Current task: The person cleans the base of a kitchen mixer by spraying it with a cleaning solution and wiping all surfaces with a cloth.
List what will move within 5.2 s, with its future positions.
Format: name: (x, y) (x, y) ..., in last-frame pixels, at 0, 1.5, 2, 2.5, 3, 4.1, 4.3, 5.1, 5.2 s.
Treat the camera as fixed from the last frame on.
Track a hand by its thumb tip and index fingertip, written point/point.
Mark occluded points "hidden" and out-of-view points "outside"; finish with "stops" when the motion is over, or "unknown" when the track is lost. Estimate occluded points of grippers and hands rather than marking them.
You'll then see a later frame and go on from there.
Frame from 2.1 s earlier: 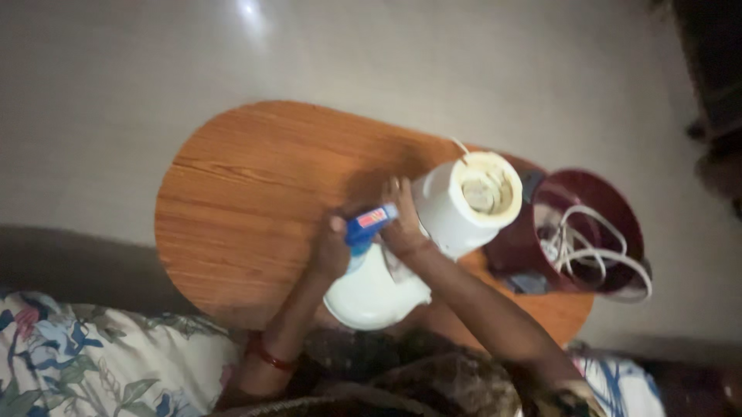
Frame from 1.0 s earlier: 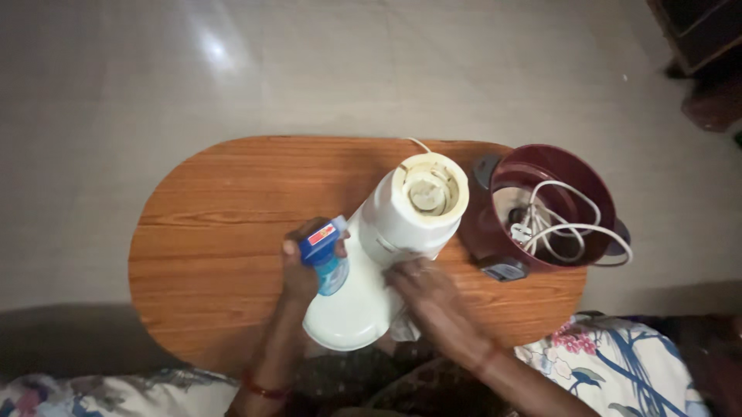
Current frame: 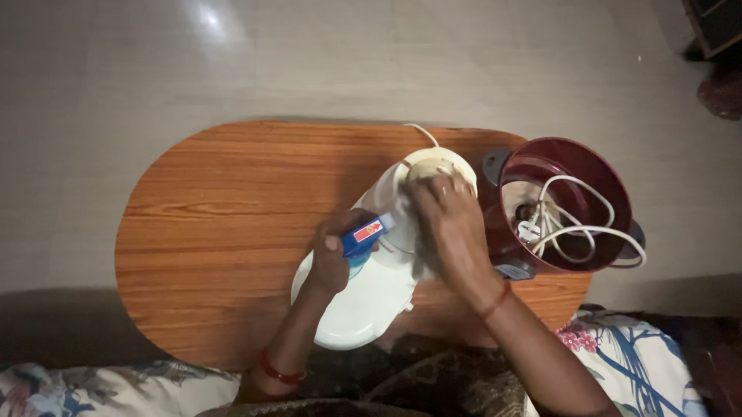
white cleaning cloth: (414, 232) (439, 248) (448, 248) (468, 245) (467, 243) (439, 180) (466, 187) (403, 212) (431, 274)
left hand: (326, 245)/(379, 226) (325, 248)/(377, 229) (327, 244)/(377, 230) (328, 247)/(378, 228) (326, 243)/(377, 228) (325, 249)/(372, 224) (315, 243)/(365, 219) (316, 244)/(368, 224) (317, 247)/(370, 228)
right hand: (417, 213)/(404, 183) (448, 162)/(445, 139) (445, 161)/(438, 142) (474, 190)/(466, 172) (463, 216)/(461, 194) (438, 184)/(428, 162) (414, 207)/(395, 187) (420, 236)/(397, 212) (416, 229)/(393, 203)

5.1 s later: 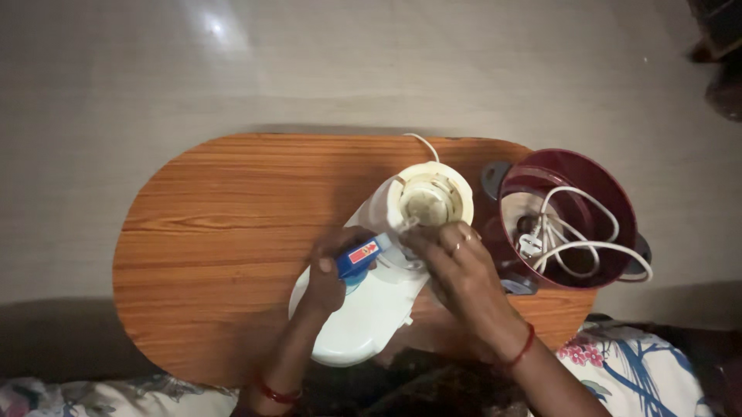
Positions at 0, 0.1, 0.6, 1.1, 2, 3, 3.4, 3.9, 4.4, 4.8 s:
blue spray bottle: (357, 264) (358, 266) (354, 267) (350, 270) (354, 271) (317, 238) (426, 287) (520, 321) (508, 333) (513, 328)
white cleaning cloth: (410, 235) (438, 299) (428, 301) (428, 270) (425, 191) (456, 200) (456, 199) (460, 294) (467, 289) (461, 297)
left hand: (323, 267)/(374, 243) (323, 270)/(377, 247) (325, 251)/(373, 247) (313, 268)/(364, 242) (317, 274)/(372, 248) (237, 211)/(326, 211) (337, 293)/(430, 179) (428, 296)/(489, 202) (459, 308)/(497, 220) (493, 290)/(517, 217)
right hand: (428, 259)/(405, 235) (424, 252)/(401, 226) (413, 264)/(395, 233) (436, 196)/(435, 171) (424, 189)/(417, 168) (467, 204)/(449, 189) (463, 211)/(461, 183) (469, 248)/(464, 231) (478, 246)/(475, 223) (469, 251)/(466, 229)

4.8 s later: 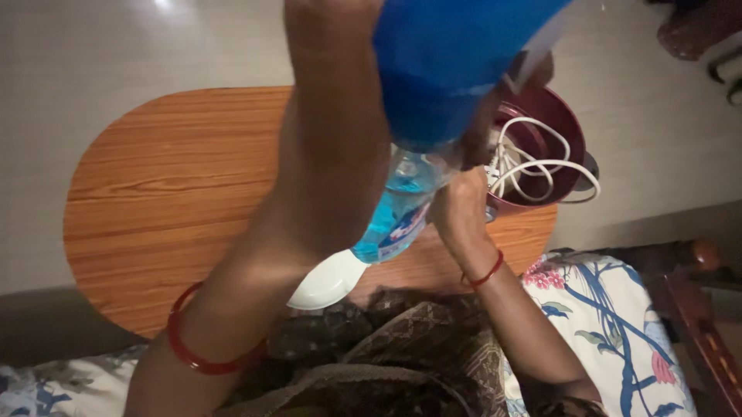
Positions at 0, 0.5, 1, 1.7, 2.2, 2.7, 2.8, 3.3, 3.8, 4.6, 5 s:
blue spray bottle: (420, 151) (446, 153) (414, 142) (407, 140) (443, 153) (433, 183) (421, 182) (252, 215) (168, 209) (174, 215) (163, 213)
white cleaning cloth: (417, 222) (410, 233) (403, 243) (409, 239) hidden hidden hidden (429, 200) (394, 271) (373, 275) (374, 294)
left hand: (367, 51)/(426, 41) (411, 50)/(447, 38) outside/(470, 64) outside/(472, 77) (397, 1)/(494, 76) (360, 70)/(428, 81) (327, 92)/(392, 90) (130, 188)/(170, 145) (103, 224)/(134, 166) (121, 251)/(138, 182) (140, 321)/(96, 272)
right hand: (425, 178)/(419, 155) (411, 180)/(405, 175) (424, 170)/(435, 162) (417, 180)/(415, 159) (424, 173)/(428, 155) (418, 186)/(421, 164) (432, 173)/(424, 156) (443, 182)/(437, 162) (338, 268)/(324, 243) (327, 220)/(329, 202) (339, 235)/(329, 214)

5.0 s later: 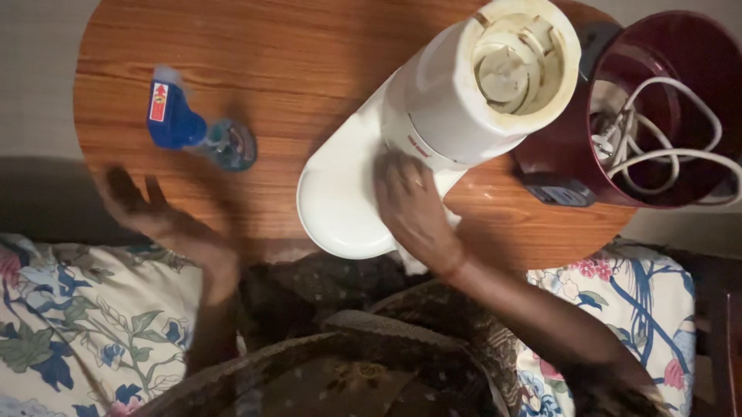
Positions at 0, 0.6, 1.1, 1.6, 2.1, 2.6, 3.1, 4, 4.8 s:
white cleaning cloth: (420, 246) (411, 202) (549, 20) (532, 134) (491, 214) (481, 191) (484, 179) (465, 157) (476, 141)
white mixer base: (429, 133) (408, 124) (420, 118) (422, 99) (473, 107) (492, 117) (489, 121) (536, 118) (544, 103)
left hand: (178, 235)/(133, 177) (380, 207)/(341, 136) (477, 81)/(429, 26) (404, 34)/(427, 60) (446, 87)/(454, 62) (401, 145)/(381, 67) (386, 148)/(388, 62) (411, 131)/(406, 70) (449, 112)/(423, 58)
right hand: (390, 173)/(383, 148) (397, 204)/(431, 142) (571, 1)/outside (544, 141)/(566, 114) (510, 221)/(527, 196) (490, 198)/(502, 162) (482, 188)/(496, 155) (471, 167)/(478, 139) (479, 140)/(482, 127)

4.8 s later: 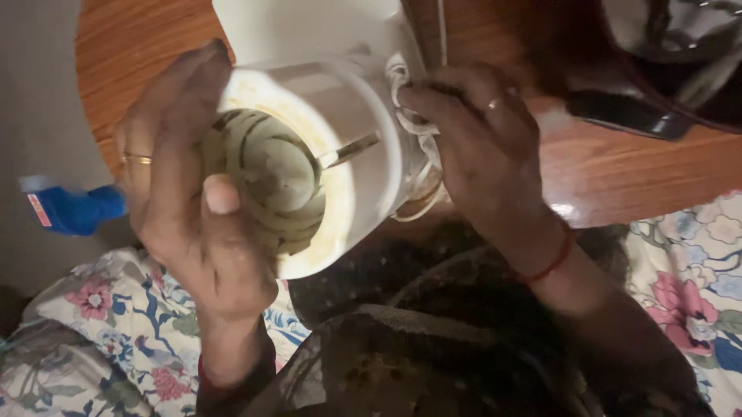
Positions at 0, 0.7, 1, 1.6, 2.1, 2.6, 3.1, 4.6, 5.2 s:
blue spray bottle: (93, 205) (93, 205) (93, 205) (93, 205) (93, 205) (93, 205) (93, 205) (263, 249) (279, 249)
white cleaning cloth: (414, 122) (405, 141) (405, 149) (386, 194) (376, 173) (394, 174) (357, 195) (423, 205) (423, 217)
white mixer base: (313, 133) (208, 88) (176, 80) (214, 94) (277, 84) (293, 95) (264, 95) (247, 146) (247, 146)
left hand: (213, 184)/(219, 85) (126, 128)/(119, 17) (90, 128)/(104, 26) (345, 144)/outside (391, 95)/outside (359, 19)/outside outside (307, 260)/(283, 210) (319, 243)/(286, 210)
right hand: (421, 117)/(412, 101) (425, 145)/(397, 121) (413, 156)/(391, 136) (405, 156)/(421, 126) (363, 96)/(387, 32) (400, 165)/(392, 152) (354, 184)/(355, 180) (447, 198)/(452, 186) (441, 215)/(449, 200)

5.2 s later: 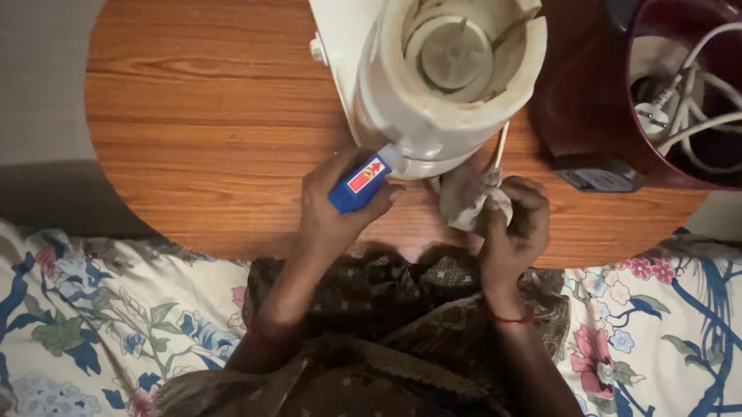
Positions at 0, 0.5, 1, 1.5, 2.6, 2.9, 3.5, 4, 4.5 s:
blue spray bottle: (359, 189) (284, 175) (262, 123) stops
white cleaning cloth: (475, 200) (400, 183) (443, 112) (443, 124) (456, 181) (460, 179) (564, 173) (553, 160) (545, 158)
white mixer base: (423, 81) (423, 81) (423, 81) (423, 81) (425, 62) (421, 65) (402, 50) stops
left hand: (398, 194)/(379, 155) (324, 175)/(302, 139) (302, 116)/(253, 59) (315, 186)/(263, 67) (457, 104)/(476, 71) (452, 104)/(468, 79) (430, 192)/(434, 179) (504, 92)/(483, 89) (536, 38)/(516, 40)
right hand: (493, 201)/(506, 189) (405, 148)/(396, 118) (444, 134)/(438, 125) (453, 86)/(453, 85) (477, 175)/(487, 150) (484, 168)/(491, 141) (615, 143)/(636, 124) (606, 119)/(622, 100) (578, 124)/(594, 108)

